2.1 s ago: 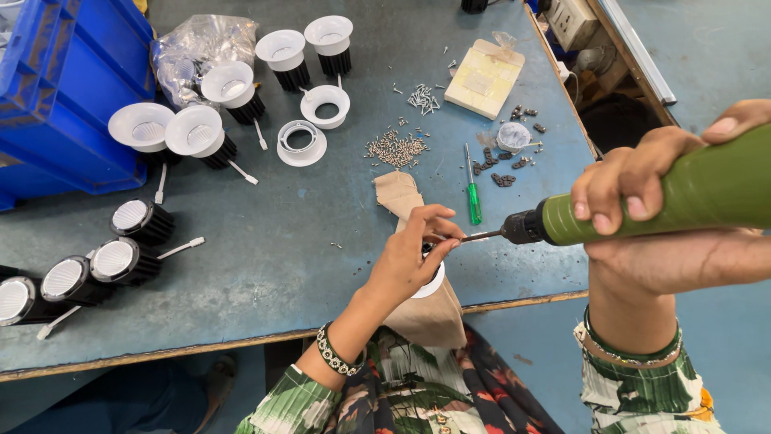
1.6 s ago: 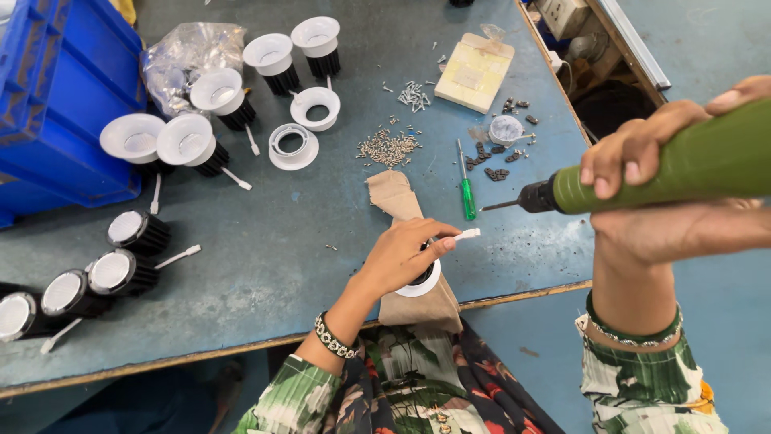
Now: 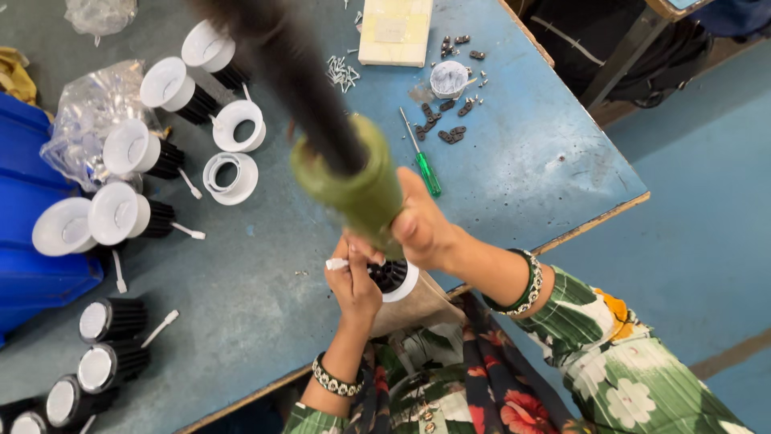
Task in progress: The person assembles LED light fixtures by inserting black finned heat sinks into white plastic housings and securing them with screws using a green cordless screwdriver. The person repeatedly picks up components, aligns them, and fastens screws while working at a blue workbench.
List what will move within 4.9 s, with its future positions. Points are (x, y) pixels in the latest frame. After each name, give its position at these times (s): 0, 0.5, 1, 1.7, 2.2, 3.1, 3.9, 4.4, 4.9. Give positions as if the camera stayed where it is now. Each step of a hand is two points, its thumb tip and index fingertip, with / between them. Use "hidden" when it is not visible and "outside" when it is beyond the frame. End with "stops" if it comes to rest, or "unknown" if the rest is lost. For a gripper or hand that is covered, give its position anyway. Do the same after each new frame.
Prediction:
green electric screwdriver: (359, 187) (356, 216) (467, 142) (406, 184) (407, 180) (397, 190) (508, 164) stops
assembled black and white light fixture: (390, 276) (390, 284) (392, 259) (433, 244) (435, 243) (446, 242) (359, 260) (165, 261) (156, 226)
beige cloth: (407, 304) (407, 304) (407, 304) (407, 304) (407, 304) (407, 304) (407, 304) (389, 276) (379, 274)
left hand: (353, 241)/(372, 253) (349, 251)/(371, 264) (397, 212)/(415, 229) (440, 211)/(459, 203) (442, 210)/(459, 206) (447, 194)/(465, 204) (387, 277)/(339, 234) (174, 278)/(156, 243) (193, 237)/(195, 209)
right hand: (414, 227)/(352, 220) (411, 248)/(352, 221) (592, 150)/(442, 167) (452, 193)/(409, 171) (468, 190)/(409, 170) (446, 198)/(386, 197) (620, 155)/(596, 136) (430, 251)/(434, 217) (427, 252)/(427, 227)

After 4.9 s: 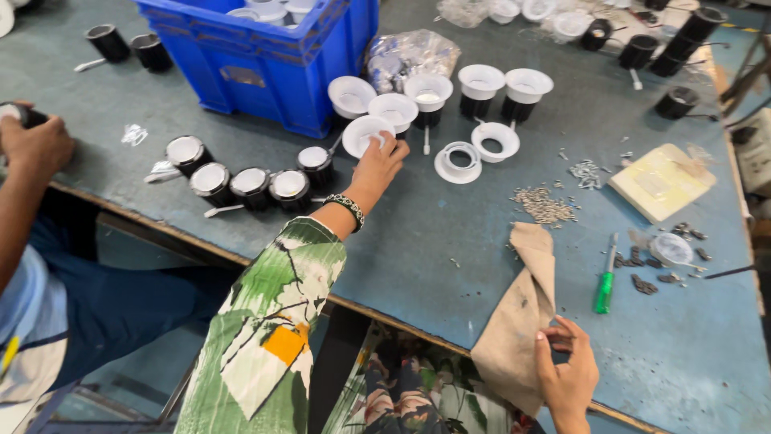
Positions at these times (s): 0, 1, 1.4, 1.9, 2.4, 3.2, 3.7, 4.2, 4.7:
assembled black and white light fixture: (369, 140) (385, 144) stops
black finned heat sink: (316, 164) (494, 249) (589, 341) (667, 417) (652, 387) (577, 331) (538, 316) (537, 321) (504, 310)
white plastic housing: (458, 163) (458, 163) (458, 163) (512, 208) (534, 330) (535, 329) (526, 323) (527, 327) (528, 329)
beige cloth: (520, 316) (550, 295) stops
left hand: (375, 166)/(395, 152) (509, 286)/(506, 219) (500, 193)/(469, 144) (510, 231)/(499, 178) (512, 355)/(545, 300) (490, 318)/(491, 288) (542, 359)/(534, 284) (531, 353)/(537, 297) (528, 343)/(525, 286)
right hand: (542, 334)/(560, 317) (549, 295)/(502, 268) (616, 348)/(584, 314) (707, 426)/(670, 370) (724, 402)/(673, 345) (569, 342)/(587, 312) (517, 313)/(558, 296) (527, 323)/(558, 299) (503, 412)/(510, 401)

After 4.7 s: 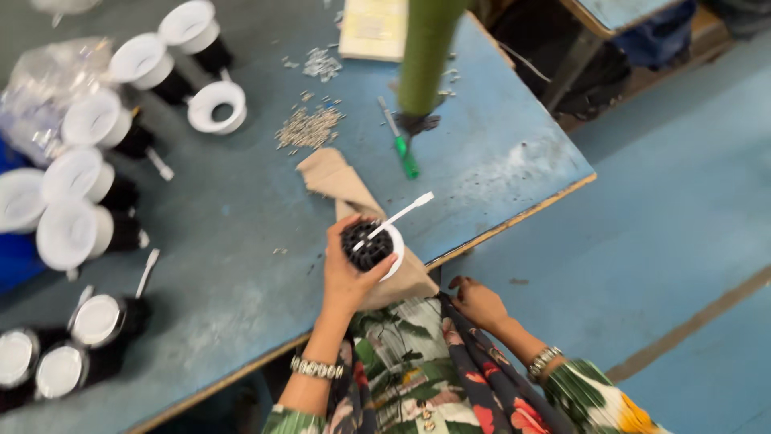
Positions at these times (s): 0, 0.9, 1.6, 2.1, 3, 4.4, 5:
green electric screwdriver: (428, 54) (428, 54) (428, 54) (428, 54) (428, 54) (428, 54) (543, 47)
left hand: (398, 257)/(357, 215) (390, 265)/(350, 223) (396, 282)/(346, 212) (382, 279)/(368, 222) (377, 282)/(374, 228) (315, 239)/(299, 209) (327, 179)/(319, 179)
right hand: (449, 298)/(450, 284) (430, 251)/(432, 237) (400, 281)/(410, 224) (381, 285)/(395, 212) (384, 284)/(393, 220) (430, 257)/(435, 211) (569, 14)/outside

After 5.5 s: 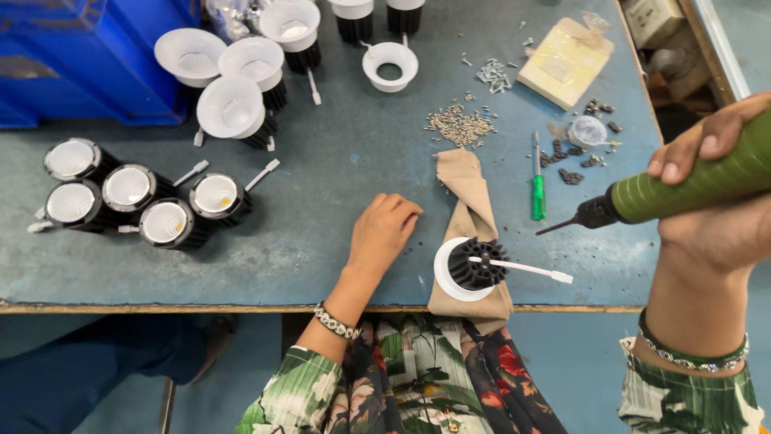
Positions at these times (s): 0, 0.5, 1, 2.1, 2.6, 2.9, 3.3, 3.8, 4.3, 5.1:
green electric screwdriver: (693, 183) (662, 199) (662, 201) (657, 204) (624, 211) (603, 224) (608, 225) (601, 217) (611, 209) (770, 259)
black finned heat sink: (476, 264) (476, 264) (476, 264) (475, 264) (480, 267) (490, 269) (491, 270) (495, 272) (491, 265) (470, 264)
white plastic housing: (460, 272) (460, 272) (460, 272) (462, 276) (464, 270) hidden hidden hidden (479, 292) (459, 275)
left hand: (416, 218)/(417, 210) (374, 215)/(370, 208) (416, 220)/(413, 213) (443, 259)/(437, 223) (487, 309)/(460, 219) (491, 301)/(477, 232) (492, 301)/(479, 235) (494, 301)/(486, 240) (489, 296)/(481, 237) (438, 131)/(436, 126)
right hand: outside/(726, 135) outside/(697, 163) outside/(693, 194) outside/(690, 174) (723, 273)/(596, 190) (688, 251)/(594, 190) (689, 254)/(603, 193) (686, 239)/(577, 193) (735, 222)/(610, 171) outside

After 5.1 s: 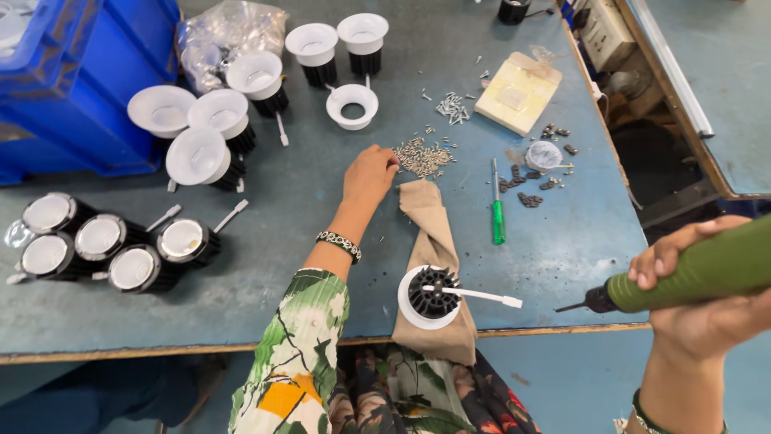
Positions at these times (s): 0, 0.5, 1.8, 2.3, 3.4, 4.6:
green electric screwdriver: (699, 271) (713, 279) (700, 243) (704, 230) (653, 260) (546, 244)
white plastic housing: (426, 303) (426, 303) (426, 303) (429, 312) (433, 303) (436, 315)
left hand: (397, 166)/(395, 161) (398, 167)/(396, 164) (460, 243)/(470, 239) (480, 309)/(477, 285) (440, 260)/(450, 268) (439, 263)/(449, 268)
right hand: outside/(697, 253) outside/(695, 265) outside/(713, 212) outside/(748, 196) (692, 312)/(577, 241) (585, 295)/(487, 242)

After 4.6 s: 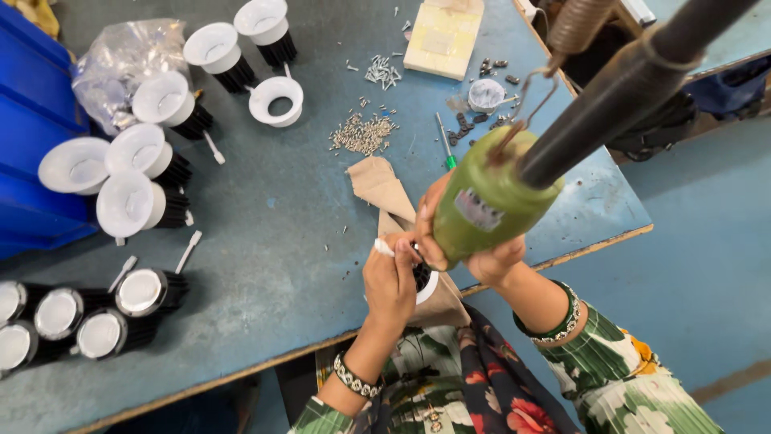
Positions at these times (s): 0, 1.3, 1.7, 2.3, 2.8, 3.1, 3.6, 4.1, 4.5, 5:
green electric screwdriver: (488, 199) (563, 246) (554, 238) (534, 225) (546, 202) (576, 183) (617, 165) (638, 126) (638, 142) (597, 171)
black finned heat sink: (417, 272) (421, 258) (420, 262) (420, 266) (413, 262) (438, 273) (396, 250) (224, 176) (233, 141) (228, 143)
white plastic housing: (424, 285) (411, 286) (410, 289) (412, 292) (403, 285) (436, 297) (403, 280) (194, 184) (219, 126) (215, 124)
left hand: (404, 238)/(418, 239) (426, 215)/(439, 235) (424, 216)/(439, 235) (430, 223)/(446, 242) (419, 235)/(426, 215) (446, 304)/(424, 246) (416, 279)/(382, 229) (242, 193)/(235, 158) (213, 155)/(243, 123) (290, 194)/(289, 164)
right hand: (531, 246)/(435, 209) (670, 287)/(531, 241) (642, 275)/(523, 229) (627, 249)/(504, 211) (599, 244)/(507, 202) (675, 214)/(556, 173) (721, 179)/(606, 141) (690, 171)/(594, 134) (679, 195)/(582, 150) (668, 198)/(577, 162)

